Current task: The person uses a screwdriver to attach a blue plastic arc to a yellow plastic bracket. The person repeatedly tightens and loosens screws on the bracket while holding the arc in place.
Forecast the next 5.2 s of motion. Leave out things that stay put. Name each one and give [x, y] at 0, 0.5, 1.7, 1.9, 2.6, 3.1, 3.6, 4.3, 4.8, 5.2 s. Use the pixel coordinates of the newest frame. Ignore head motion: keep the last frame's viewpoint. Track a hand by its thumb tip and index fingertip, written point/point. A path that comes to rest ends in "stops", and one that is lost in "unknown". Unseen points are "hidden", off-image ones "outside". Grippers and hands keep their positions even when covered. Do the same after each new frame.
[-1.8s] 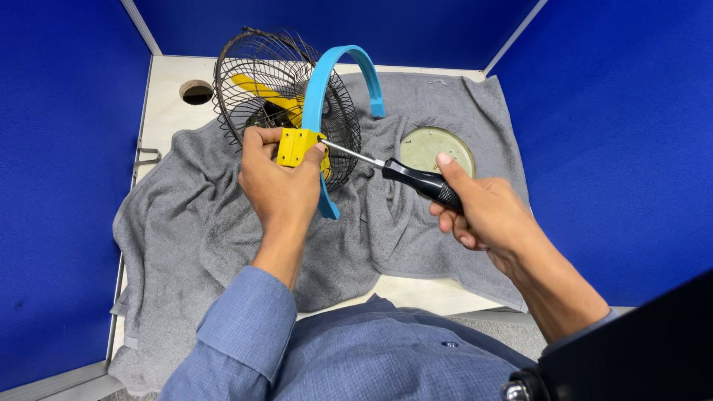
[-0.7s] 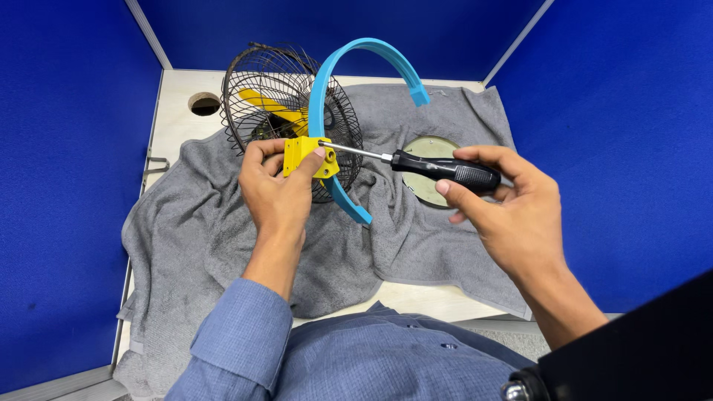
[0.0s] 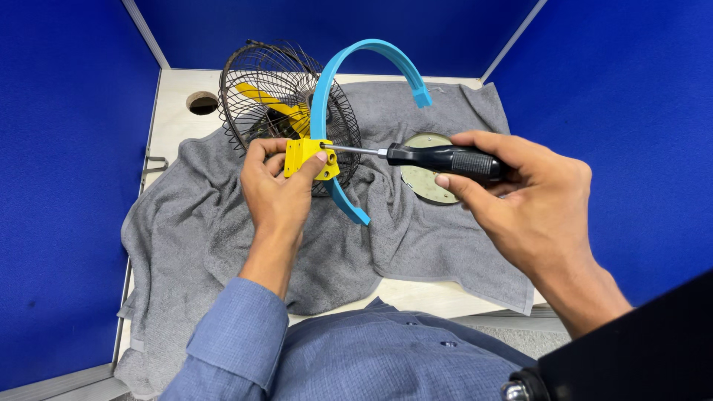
black-handled screwdriver: [410, 156] [403, 169] [402, 191] [386, 191] [374, 218] [382, 220] [393, 223] [378, 224] [380, 211] [373, 213]
blue plastic arc with yellow bracket: [313, 153] [311, 160] [310, 175] [307, 195] [303, 207] [313, 207] [365, 235] stops
left hand: [319, 155]/[291, 142] [320, 162]/[291, 153] [320, 177]/[289, 168] [321, 201]/[286, 191] [315, 209]/[287, 201] [321, 212]/[295, 201] [373, 235]/[363, 226] [381, 260]/[361, 237] stops
right hand: [444, 173]/[454, 138] [422, 170]/[449, 182] [419, 216]/[419, 183] [410, 210]/[404, 180] [389, 231]/[389, 214] [393, 228]/[395, 237] [408, 231]/[418, 224] [392, 219]/[414, 213] [397, 211]/[392, 198] [378, 215]/[402, 199]

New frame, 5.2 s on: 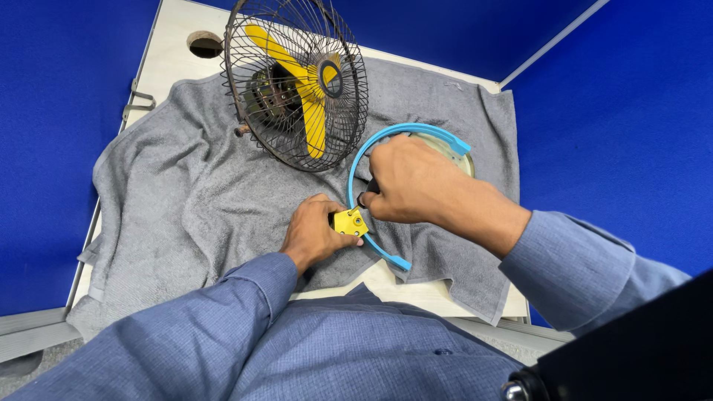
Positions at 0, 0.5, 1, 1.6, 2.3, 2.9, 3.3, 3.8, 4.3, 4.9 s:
black-handled screwdriver: [365, 197] [361, 198] [377, 206] [371, 209] [373, 192] [366, 204] [364, 188] [370, 189] [370, 198] [378, 181]
left hand: [359, 246]/[345, 216] [356, 245]/[344, 216] [354, 235]/[349, 200] [350, 234]/[347, 202] [359, 220]/[358, 209] [356, 219]/[356, 212] [355, 215]/[353, 182] [367, 211]/[361, 182] [362, 224]/[368, 195] [349, 226]/[354, 200]
right hand: [371, 200]/[398, 189] [369, 186]/[395, 184] [378, 216]/[392, 199] [371, 217]/[395, 204] [361, 204]/[373, 174] [356, 209]/[366, 170] [354, 176]/[407, 179] [370, 172]/[384, 164] [378, 182]/[407, 181] [374, 185]/[380, 168]

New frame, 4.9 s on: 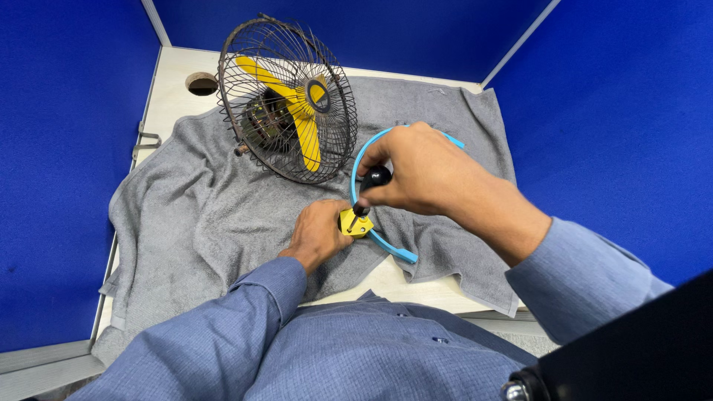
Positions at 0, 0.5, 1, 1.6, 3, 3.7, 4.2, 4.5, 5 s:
black-handled screwdriver: [369, 189] [360, 209] [362, 183] [361, 194] [490, 205] [489, 202] [438, 141] [433, 129] [489, 126]
blue plastic arc with yellow bracket: [356, 222] [348, 217] [349, 212] [349, 214] [361, 186] [343, 185] [348, 151] [348, 130] [454, 55]
left hand: [351, 238]/[353, 212] [346, 235]/[343, 205] [350, 227]/[337, 212] [351, 230]/[338, 211] [358, 193]/[347, 180] [338, 195]/[326, 187] [351, 161]/[328, 154] [353, 138]/[327, 131] [443, 85]/[445, 36]
right hand: [365, 193]/[369, 177] [352, 190]/[409, 195] [372, 182]/[358, 159] [340, 170]/[383, 184] [495, 205]/[478, 208] [448, 220]/[453, 210] [433, 149]/[439, 142] [425, 141]/[433, 139] [468, 137]/[461, 143]

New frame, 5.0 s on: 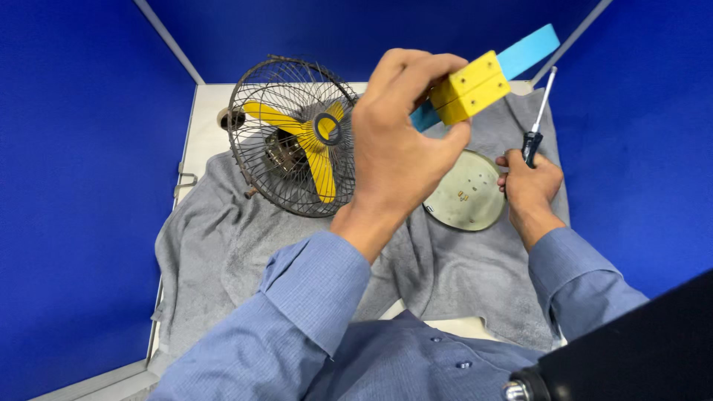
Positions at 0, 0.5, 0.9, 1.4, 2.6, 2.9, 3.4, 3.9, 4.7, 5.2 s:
black-handled screwdriver: [533, 139] [511, 218] [463, 211] [435, 198] [443, 201] [419, 197] [422, 196] [434, 191] [469, 260] [472, 240]
blue plastic arc with yellow bracket: [468, 89] [425, 211] [423, 205] [419, 205] [418, 208] [410, 209] [412, 211] [418, 208] stops
left hand: [455, 124]/[448, 80] [400, 238]/[396, 220] [407, 211]/[406, 214] [408, 219]/[411, 212] [414, 226]/[408, 221] [414, 226]/[409, 221] [415, 227]/[410, 221] [417, 226]/[411, 220] stops
right hand: [508, 153]/[501, 160] [491, 228]/[486, 230] [440, 226]/[438, 225] [417, 220]/[420, 216] [421, 223]/[425, 217] [417, 220]/[421, 211] [422, 218]/[425, 207] [426, 209]/[436, 209] [469, 276]/[475, 264] [477, 260]/[488, 241]

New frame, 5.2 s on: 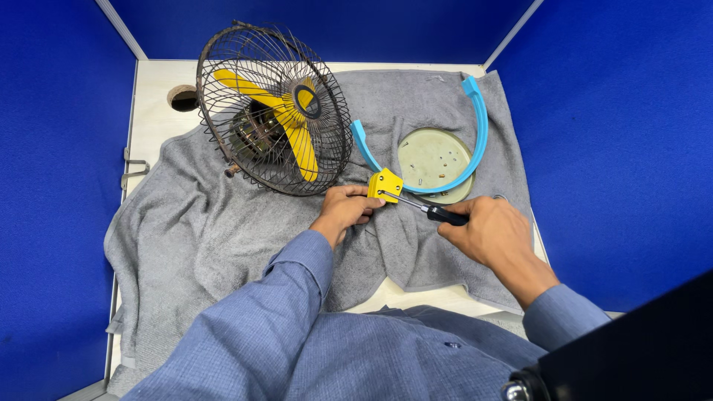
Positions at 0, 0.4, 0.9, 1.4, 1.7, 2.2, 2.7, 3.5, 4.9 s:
black-handled screwdriver: [437, 213] [437, 210] [438, 209] [435, 213] [432, 208] [428, 200] [439, 210] [464, 211] [415, 166]
blue plastic arc with yellow bracket: [387, 185] [388, 185] [388, 185] [389, 185] [389, 185] [389, 184] [392, 191] [396, 188] [387, 153]
left hand: [382, 202]/[375, 195] [382, 200]/[376, 196] [378, 192]/[375, 195] [372, 188]/[373, 193] [374, 190]/[372, 194] [378, 197]/[375, 192] [386, 193]/[375, 199] [386, 190]/[377, 198] [379, 152]/[370, 173]
right hand: [443, 230]/[451, 213] [443, 227]/[451, 209] [443, 228]/[451, 212] [443, 230]/[447, 212] [440, 224]/[442, 206] [439, 214]/[445, 199] [445, 224]/[452, 228] [459, 223]/[460, 230] [406, 177]/[404, 177]

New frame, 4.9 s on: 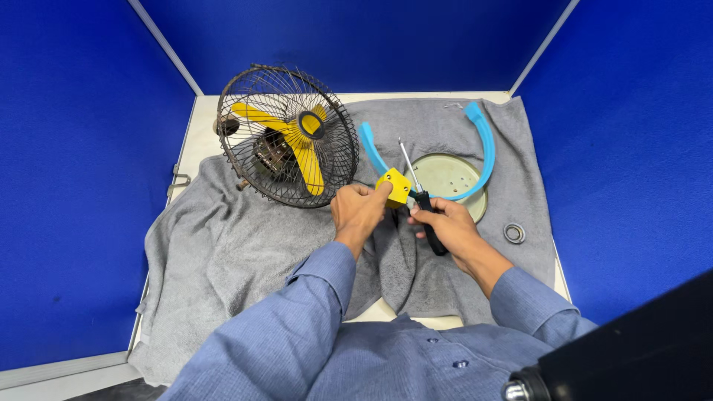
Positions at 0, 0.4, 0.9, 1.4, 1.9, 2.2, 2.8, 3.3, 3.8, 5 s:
black-handled screwdriver: [422, 200] [419, 166] [407, 152] [387, 175] [394, 148] [478, 41] [535, 169] [448, 135] [410, 139] [356, 201]
blue plastic arc with yellow bracket: [396, 187] [388, 158] [390, 142] [394, 157] [396, 131] [445, 63] [493, 165] [419, 177] [382, 177] [316, 226]
left hand: [386, 186]/[378, 205] [381, 165]/[369, 161] [381, 156]/[375, 154] [378, 171]/[379, 172] [391, 145]/[391, 146] [399, 91]/[389, 97] [348, 94]/[341, 94] [404, 159]/[407, 126] [371, 180]/[371, 162] [316, 235]/[316, 220]
right hand: [413, 211]/[412, 210] [400, 177]/[403, 175] [386, 171]/[399, 148] [388, 181]/[399, 155] [394, 157]/[407, 123] [462, 63]/[475, 35] [517, 161]/[513, 166] [430, 161]/[422, 160] [386, 163]/[384, 163] [351, 231]/[351, 209]

